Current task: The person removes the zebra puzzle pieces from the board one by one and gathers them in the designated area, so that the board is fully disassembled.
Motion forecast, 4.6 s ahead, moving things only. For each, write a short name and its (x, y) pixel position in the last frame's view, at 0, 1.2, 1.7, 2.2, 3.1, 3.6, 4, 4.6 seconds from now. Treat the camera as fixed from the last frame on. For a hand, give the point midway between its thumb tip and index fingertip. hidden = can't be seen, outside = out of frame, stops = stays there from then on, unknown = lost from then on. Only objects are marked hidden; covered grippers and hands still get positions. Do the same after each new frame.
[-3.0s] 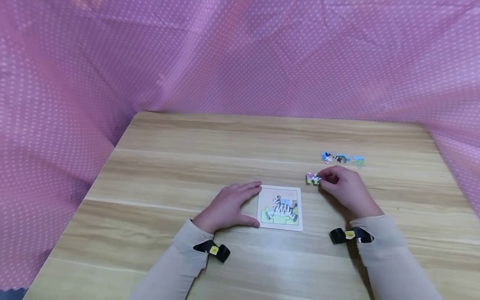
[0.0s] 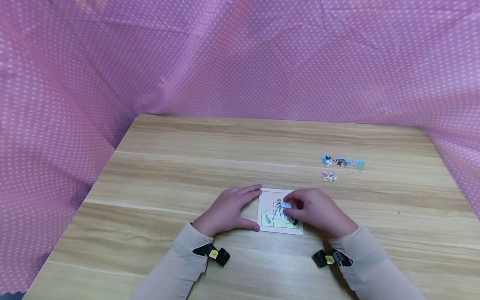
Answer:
black and white striped puzzle piece: (279, 209) (279, 209) (280, 209) (279, 209) (283, 204) (300, 196) (311, 192) (329, 185)
right hand: (280, 207) (278, 211) (280, 208) (279, 208) (283, 202) (300, 193) (312, 189) (329, 183)

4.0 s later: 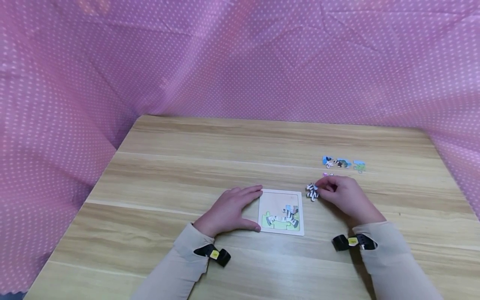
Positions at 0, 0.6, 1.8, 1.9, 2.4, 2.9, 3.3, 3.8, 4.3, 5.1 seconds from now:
black and white striped puzzle piece: (312, 192) (329, 185) (344, 179) stops
right hand: (313, 189) (329, 183) (345, 176) (346, 176) (344, 174) (327, 178) (305, 191) (289, 211) (290, 213) (295, 208)

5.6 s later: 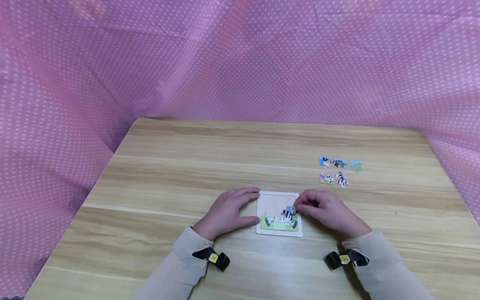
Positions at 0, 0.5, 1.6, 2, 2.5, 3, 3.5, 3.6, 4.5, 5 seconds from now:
blue puzzle piece with zebra rump and tail: (289, 212) (289, 213) (289, 212) (289, 212) (289, 213) (290, 209) (307, 200) (312, 198) (348, 185) (359, 183)
right hand: (293, 207) (291, 207) (290, 204) (291, 206) (292, 205) (294, 202) (309, 193) (313, 191) (351, 177) (362, 175)

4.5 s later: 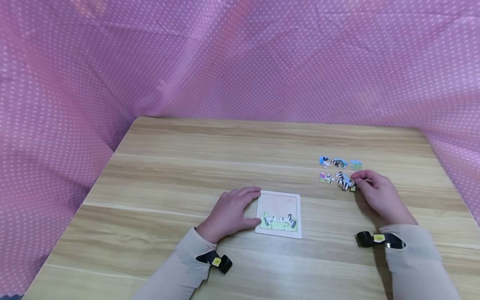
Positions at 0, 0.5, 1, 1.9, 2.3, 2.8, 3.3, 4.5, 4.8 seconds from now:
blue puzzle piece with zebra rump and tail: (348, 184) (359, 182) (359, 179) (357, 180) (357, 180) (357, 180) hidden (358, 180) (358, 180)
right hand: (351, 177) (362, 175) (359, 172) (356, 176) (355, 176) (359, 174) (342, 176) (274, 210) (266, 220)

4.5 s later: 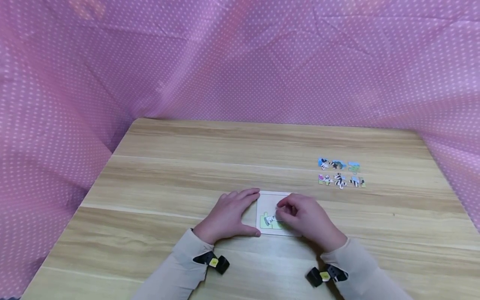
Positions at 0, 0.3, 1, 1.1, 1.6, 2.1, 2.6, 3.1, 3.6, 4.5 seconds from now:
green corner puzzle piece with zebra front hoof: (267, 221) (267, 221) (267, 221) (267, 221) (266, 221) (266, 220) (273, 216) (284, 211) (299, 205) (321, 200)
right hand: (273, 211) (264, 221) (265, 222) (266, 222) (267, 221) (266, 219) (274, 214) (284, 209) (299, 203) (320, 198)

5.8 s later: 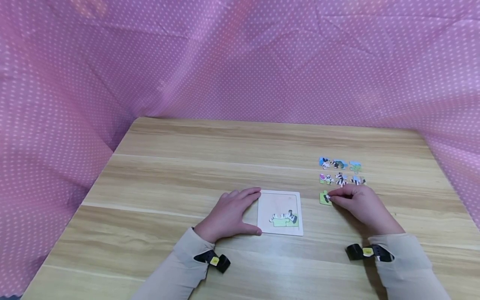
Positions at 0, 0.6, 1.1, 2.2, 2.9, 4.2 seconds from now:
green edge puzzle piece with zebra belly: (279, 220) (279, 220) (279, 220) (279, 222) (281, 221) (315, 208)
right hand: (325, 196) (326, 195) (302, 203) (277, 222) (277, 223) (313, 208)

